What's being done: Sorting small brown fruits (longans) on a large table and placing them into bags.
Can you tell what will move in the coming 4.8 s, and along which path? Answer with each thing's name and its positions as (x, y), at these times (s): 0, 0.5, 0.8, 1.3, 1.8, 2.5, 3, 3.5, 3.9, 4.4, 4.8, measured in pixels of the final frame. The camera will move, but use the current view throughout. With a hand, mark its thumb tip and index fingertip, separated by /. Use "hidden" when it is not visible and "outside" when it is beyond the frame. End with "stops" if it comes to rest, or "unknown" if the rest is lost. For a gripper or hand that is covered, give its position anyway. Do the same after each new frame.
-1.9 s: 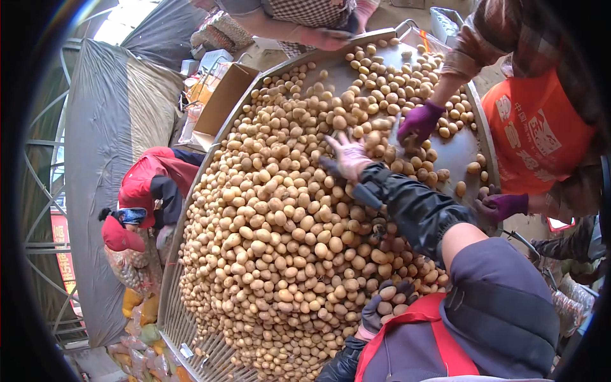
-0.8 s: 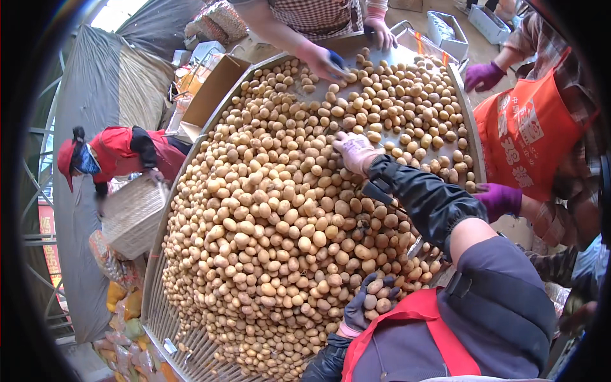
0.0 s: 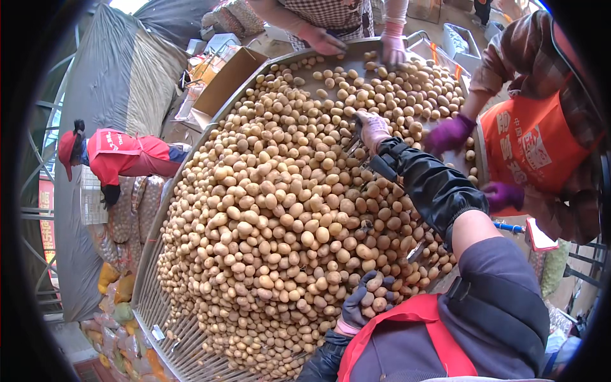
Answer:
handful of small brown fruits: (376, 296) (369, 297) (360, 304) (364, 310) (369, 311) (377, 307) (375, 310) (370, 306) (369, 305) (375, 306) (349, 291)
left hand: (362, 286)/(377, 272) (365, 282)/(372, 272) (342, 281)/(373, 274) (333, 294)/(362, 287) (355, 305)/(382, 296) (361, 298)/(383, 294) (355, 302)/(373, 301) (360, 295)/(373, 295) (359, 297)/(370, 301) (359, 297)/(369, 303) (322, 284)/(339, 274)
right hand: (359, 123)/(353, 115) (338, 130)/(335, 126) (315, 271)/(307, 266) (315, 241)/(310, 235) (233, 197)/(224, 174) (393, 171)/(399, 153) (333, 243)/(318, 222) (281, 234)/(265, 209) (302, 166)/(299, 146) (384, 196)/(382, 183) (361, 217)/(353, 196)

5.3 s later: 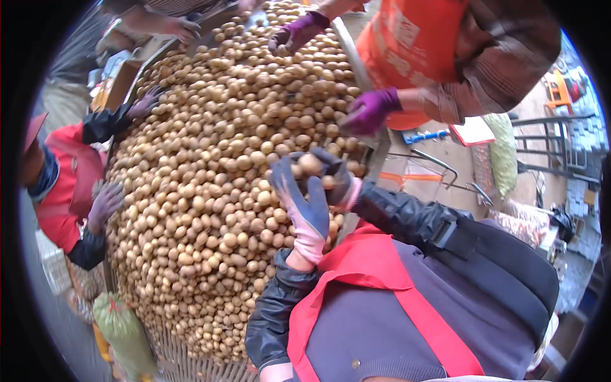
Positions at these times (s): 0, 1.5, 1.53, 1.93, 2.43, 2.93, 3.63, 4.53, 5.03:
left hand: (308, 180)/(285, 161) (231, 203)/(213, 192) (230, 205)/(212, 194) (265, 204)/(246, 190) (269, 225)/(261, 213) (200, 245)/(183, 244) (198, 247)/(184, 244) (202, 248)/(186, 245) (256, 279)/(257, 262)
right hand: (314, 158)/(293, 160) (226, 135)/(217, 118) (230, 133)/(224, 116) (298, 144)/(291, 123) (264, 179)/(243, 163) (267, 252)/(238, 244) (249, 109)/(241, 92) (281, 167)/(263, 169) (280, 237)/(254, 237)

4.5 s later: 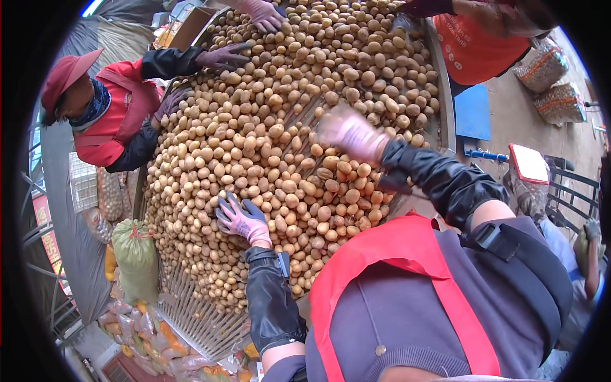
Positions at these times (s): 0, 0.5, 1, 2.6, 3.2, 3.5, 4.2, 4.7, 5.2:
handful of small brown fruits: hidden hidden (316, 250) (325, 245) (327, 219) (337, 223) (338, 216) (344, 212) (361, 215)
small brown fruit: hidden hidden hidden hidden hidden (355, 57) (380, 110) hidden hidden
left hand: (244, 200)/(228, 193) (289, 244)/(294, 228) (302, 247)/(312, 231) (306, 235)/(321, 232) (317, 201)/(330, 193) (326, 207)/(338, 198) (329, 199)/(342, 192) (334, 195)/(347, 189) (352, 202)/(370, 195)
right hand: (343, 142)/(326, 139) (324, 210)/(299, 203) (303, 216)/(295, 208) (368, 178)/(360, 163) (349, 90)/(331, 77) (350, 56)/(348, 51) (392, 114)/(380, 97) (384, 119)/(382, 124) (373, 97)/(370, 80)

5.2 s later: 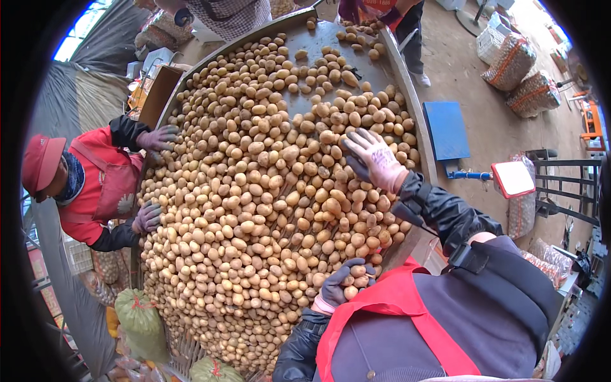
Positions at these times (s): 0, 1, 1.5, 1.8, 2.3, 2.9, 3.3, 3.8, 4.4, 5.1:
handful of small brown fruits: (355, 281) (342, 268) (354, 274) (352, 272) (332, 255) (349, 271) (334, 273) (331, 271) (334, 268) (330, 280)
left hand: (345, 271)/(361, 260) (328, 249)/(347, 244) (341, 263)/(360, 259) (340, 254)/(363, 262) (304, 233)/(342, 234) (330, 258)/(353, 247) (316, 263)/(335, 262) (312, 260)/(333, 254) (319, 261)/(345, 251) (316, 281)/(339, 270)
right hand: (351, 161)/(345, 142) (337, 138)/(320, 126) (267, 186)/(251, 168) (236, 175)/(223, 159) (334, 113)/(331, 110) (247, 181)/(240, 177) (257, 167)/(239, 160) (261, 112)/(248, 109) (246, 89)/(244, 86) (220, 220)/(212, 214)

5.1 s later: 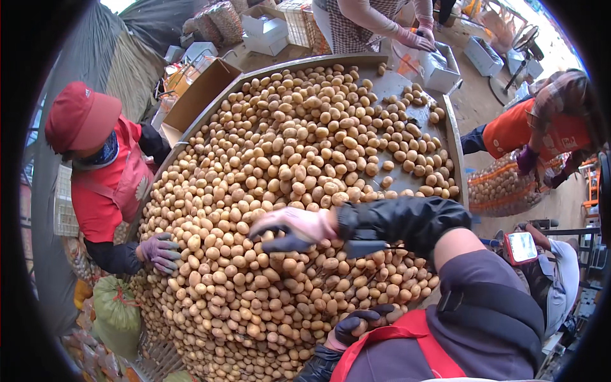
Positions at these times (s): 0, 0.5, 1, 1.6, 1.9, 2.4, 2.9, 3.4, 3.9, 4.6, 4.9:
handful of small brown fruits: (370, 325) (378, 320) (375, 322) (368, 327) (368, 324) (362, 324) (337, 305) (308, 297) (301, 292) (362, 356) (434, 343)
left hand: (356, 324)/(381, 316) (375, 316)/(396, 307) (365, 312)/(388, 304) (353, 316)/(377, 309) (355, 313)/(377, 303) (341, 312)/(368, 300) (314, 297)/(332, 282) (281, 294)/(292, 275) (282, 288)/(289, 264) (343, 356)/(363, 342) (439, 323)/(444, 324)
right hand: (269, 245)/(258, 236) (290, 170)/(288, 151) (383, 197)/(382, 180) (314, 214)/(299, 201) (323, 180)/(309, 172) (300, 157)/(293, 149) (320, 178)/(318, 173) (302, 204)/(296, 200) (290, 308)/(278, 282) (361, 347)/(359, 340) (440, 335)/(442, 326)

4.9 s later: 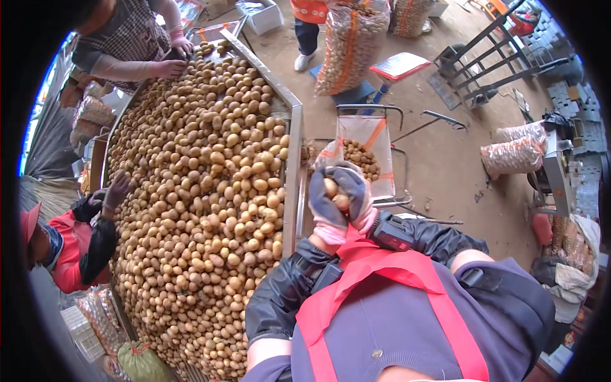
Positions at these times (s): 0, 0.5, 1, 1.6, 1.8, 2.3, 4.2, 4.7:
left hand: (316, 171)/(327, 169) (347, 195)/(345, 174) (487, 330)/(502, 306) (414, 376)/(460, 342) (224, 184)/(207, 155) (165, 252)/(147, 259) (164, 247)/(147, 252) (165, 245)/(151, 247)
right hand: (330, 181)/(326, 171) (371, 165)/(372, 156) (302, 203)/(291, 197) (240, 150)/(224, 138) (239, 137)/(229, 121) (169, 177)/(156, 160) (150, 161)/(146, 157) (148, 172)/(145, 174)

